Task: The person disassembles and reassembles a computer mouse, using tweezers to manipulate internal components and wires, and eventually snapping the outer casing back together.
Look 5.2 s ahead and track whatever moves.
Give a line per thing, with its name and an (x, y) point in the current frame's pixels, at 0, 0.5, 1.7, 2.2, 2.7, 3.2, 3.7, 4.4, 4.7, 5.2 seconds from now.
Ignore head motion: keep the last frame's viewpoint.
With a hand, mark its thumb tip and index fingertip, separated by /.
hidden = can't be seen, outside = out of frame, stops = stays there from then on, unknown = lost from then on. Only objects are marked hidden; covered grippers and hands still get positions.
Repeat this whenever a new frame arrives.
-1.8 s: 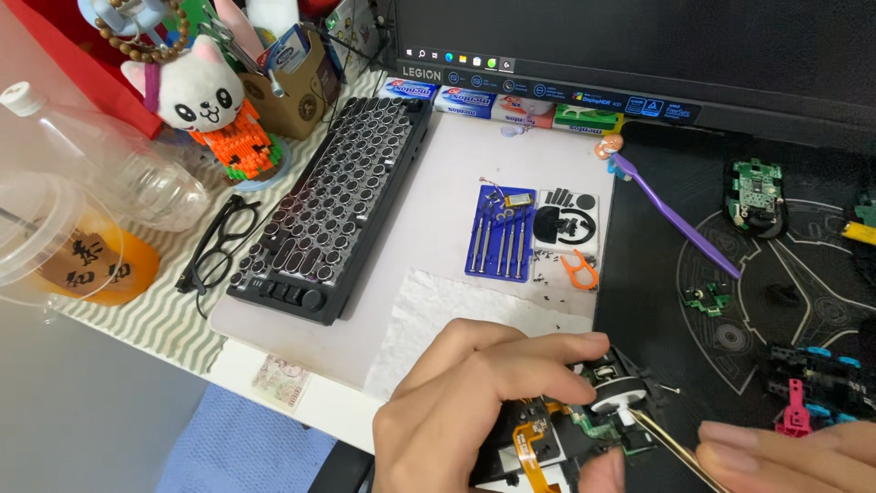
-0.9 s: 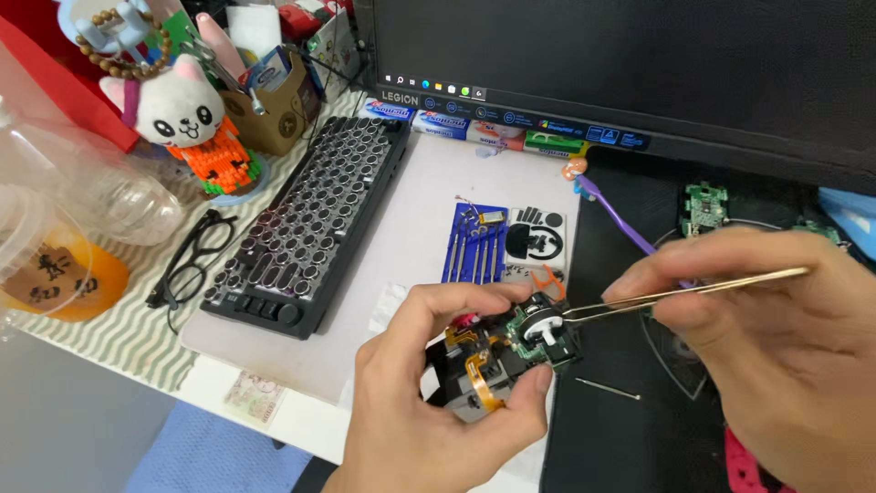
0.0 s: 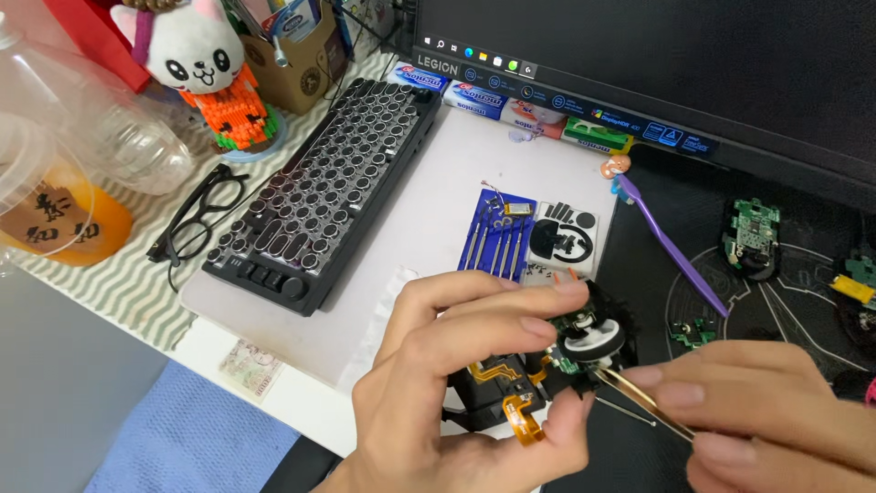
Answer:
black mouse inner frame with scroll wheel: (539, 367) (550, 376) (527, 362) (534, 374) (543, 385) (541, 390) (539, 383) (541, 381) (537, 380) (549, 404)
gold tweezers: (660, 415) (670, 414) (727, 388) (712, 392) (694, 403) (688, 403) (685, 396) (705, 399) (700, 395) (700, 408)
left hand: (591, 382)/(541, 334) (587, 385)/(551, 344) (563, 397)/(513, 273) (576, 407)/(524, 268) (587, 428)/(531, 281) (584, 411)/(542, 307) (565, 395)/(547, 316) (567, 386)/(532, 312) (569, 378)/(525, 336) (595, 396)/(532, 371)
right hand: outside/(706, 442) (732, 468)/(719, 428) (779, 439)/(779, 412) (780, 441)/(741, 406) (760, 492)/(732, 414) (750, 488)/(717, 407) (723, 453)/(708, 396) (742, 473)/(730, 395) (760, 414)/(685, 364) (762, 419)/(676, 376)

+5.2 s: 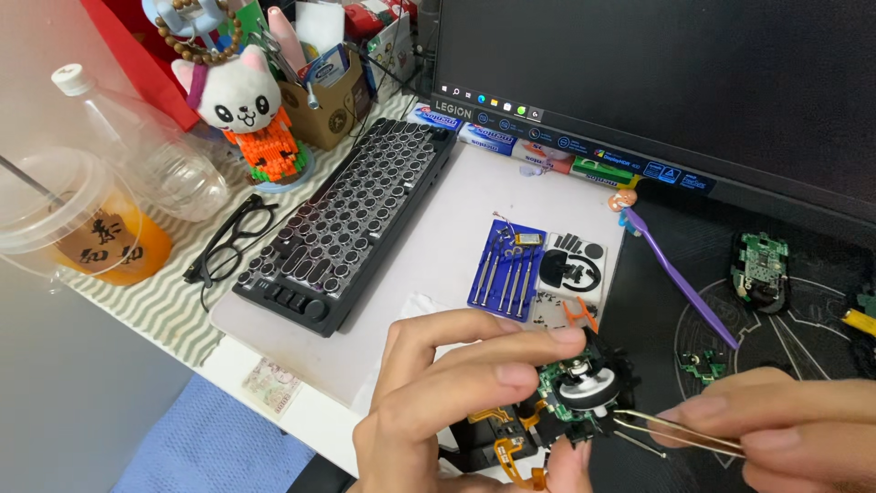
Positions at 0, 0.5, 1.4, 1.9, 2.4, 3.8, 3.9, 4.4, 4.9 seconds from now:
black mouse inner frame with scroll wheel: (537, 408) (500, 333) (520, 316) (517, 359) (552, 384) (556, 440) (544, 421) (562, 438) (585, 456)
gold tweezers: (705, 440) (684, 371) (653, 403) stops
left hand: (577, 403)/(522, 379) (506, 315)/(495, 275) (510, 327)/(501, 293) (513, 355)/(529, 326) (507, 349)/(533, 355) (525, 406)/(595, 370) (525, 404)/(571, 375) (546, 461)/(566, 406) outside/(579, 415)
right hand: (764, 451)/(679, 406) (689, 384)/(694, 402) (671, 391)/(670, 414) (740, 408)/(719, 362) outside outside/(681, 398) outside/(705, 405) outside/(693, 424) outside/(663, 427)

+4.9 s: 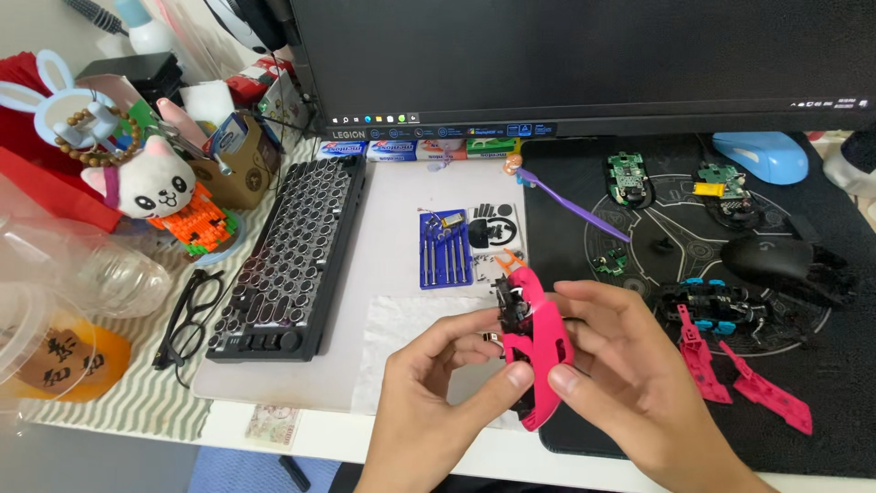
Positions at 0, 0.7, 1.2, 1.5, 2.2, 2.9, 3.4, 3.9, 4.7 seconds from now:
black mouse inner frame with scroll wheel: (516, 337) (515, 345) (513, 351) (507, 353) (508, 369) (527, 360) (530, 365) (544, 344) (523, 353)
pink mouse outer shell: (543, 346) (545, 347) (551, 348) (550, 350) (542, 365) (542, 358) (533, 355) (546, 328) (529, 339)
left hand: (526, 370)/(506, 314) (532, 389)/(509, 331) (532, 391)/(509, 328) (526, 390)/(506, 328) (527, 399)/(502, 338) (544, 399)/(522, 327) (536, 393)/(520, 332) (522, 349)/(540, 318) (500, 332)/(496, 303)
right hand: (555, 377)/(557, 293) (567, 370)/(561, 294) (578, 371)/(573, 294) (571, 380)/(569, 297) (568, 399)/(577, 283) (556, 416)/(572, 302) (531, 417)/(537, 309) (561, 395)/(567, 307) (547, 413)/(551, 311)

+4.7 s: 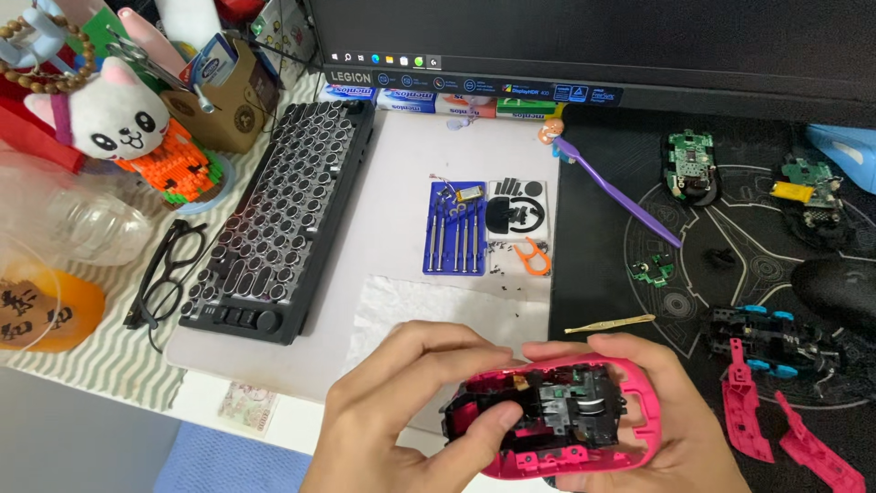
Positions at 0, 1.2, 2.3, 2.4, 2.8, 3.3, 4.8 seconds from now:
black mouse inner frame with scroll wheel: (541, 416) (561, 414) (565, 420) (566, 423) (561, 422) (555, 420) (524, 350)
pink mouse outer shell: (554, 419) (564, 419) (564, 423) (566, 425) (559, 425) (553, 425) (523, 357)
left hand: (515, 399)/(514, 357) (532, 424)/(539, 397) (532, 399)/(535, 397) (530, 393)/(536, 393) (536, 395)/(536, 401) (516, 389)/(523, 397) (515, 371)/(509, 332)
right hand: (559, 485)/(582, 352) (553, 484)/(577, 372) (573, 487)/(595, 367) (574, 487)/(599, 371) (562, 491)/(590, 373) (550, 485)/(575, 364) (559, 371)/(557, 274)

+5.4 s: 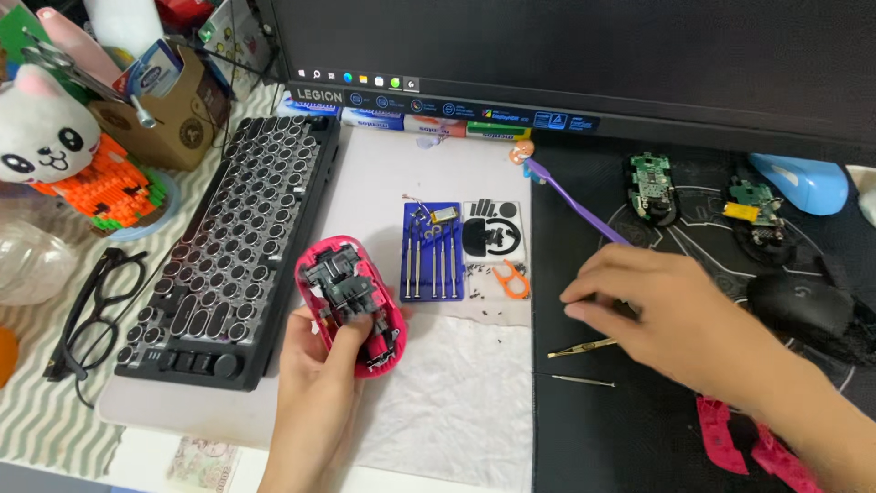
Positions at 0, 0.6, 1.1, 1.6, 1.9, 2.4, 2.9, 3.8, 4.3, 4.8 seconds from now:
black mouse inner frame with scroll wheel: (349, 301) (334, 283) (359, 172) (378, 201) (379, 201) (385, 200) (395, 204) (392, 203) (398, 203) (444, 236)
pink mouse outer shell: (350, 307) (336, 288) (360, 177) (379, 202) (381, 203) (387, 204) (396, 206) (394, 207) (399, 207) (448, 237)
small silver screwdriver: (583, 381) (583, 381) (580, 324) (515, 343) (517, 334) (504, 302) (490, 269) (516, 262) (514, 260) (547, 244)
left hand: (360, 315)/(344, 299) (355, 295)/(343, 254) (380, 189)/(355, 143) (389, 213)/(372, 173) (388, 215)/(375, 175) (397, 215)/(383, 175) (409, 215)/(400, 183) (406, 217)/(395, 182) (415, 218)/(400, 182) (461, 281)/(447, 187)
right hand: (572, 312)/(562, 305) (566, 361)/(573, 358) (590, 339)/(587, 329) (509, 346)/(501, 347) (514, 343)/(504, 335) (529, 289)/(516, 264) (505, 273)/(492, 265) (517, 262)/(504, 264) (519, 259)/(508, 264) (566, 233)/(547, 239)

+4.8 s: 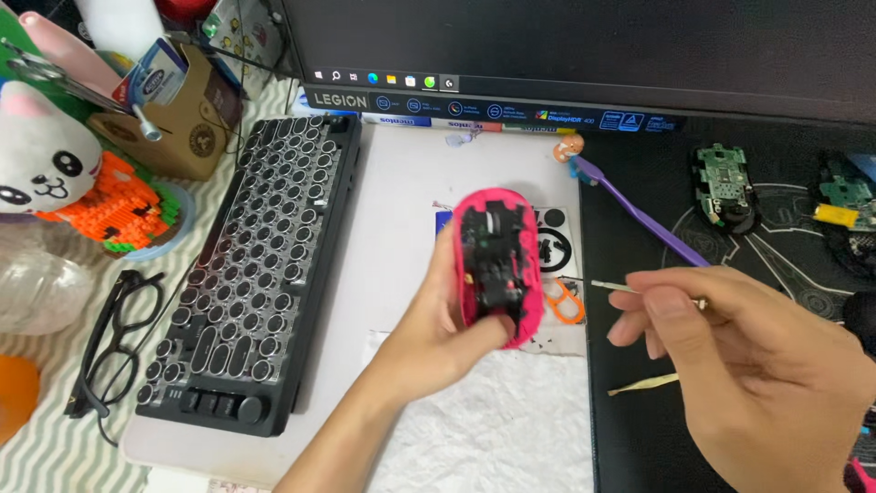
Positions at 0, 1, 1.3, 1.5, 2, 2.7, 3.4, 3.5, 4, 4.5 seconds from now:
black mouse inner frame with scroll wheel: (493, 267) (520, 286) (520, 287) (521, 287) (521, 284) (512, 288) (509, 286) (511, 288) (504, 286) (502, 285)
pink mouse outer shell: (497, 268) (524, 290) (523, 290) (525, 290) (523, 288) (512, 292) (509, 290) (511, 292) (504, 291) (502, 289)
small silver screwdriver: (632, 289) (565, 321) (566, 317) (570, 309) (562, 325) (538, 335) (552, 336) (554, 331) (549, 340) (564, 343)
left hand: (514, 321)/(494, 206) (532, 351)/(515, 208) (530, 353)/(516, 208) (529, 351)/(515, 206) (529, 337)/(514, 205) (498, 291)/(510, 220) (502, 295)/(501, 207) (502, 297)/(504, 207) (499, 294)/(489, 207) (497, 296)/(488, 204)
right hand: (660, 278)/(632, 282) (560, 321)/(548, 310) (564, 316)/(553, 309) (569, 302)/(555, 299) (558, 336)/(553, 308) (532, 350)/(532, 329) (589, 345)/(534, 339) (552, 336)/(545, 324) (556, 367)/(541, 337) (570, 384)/(545, 334)

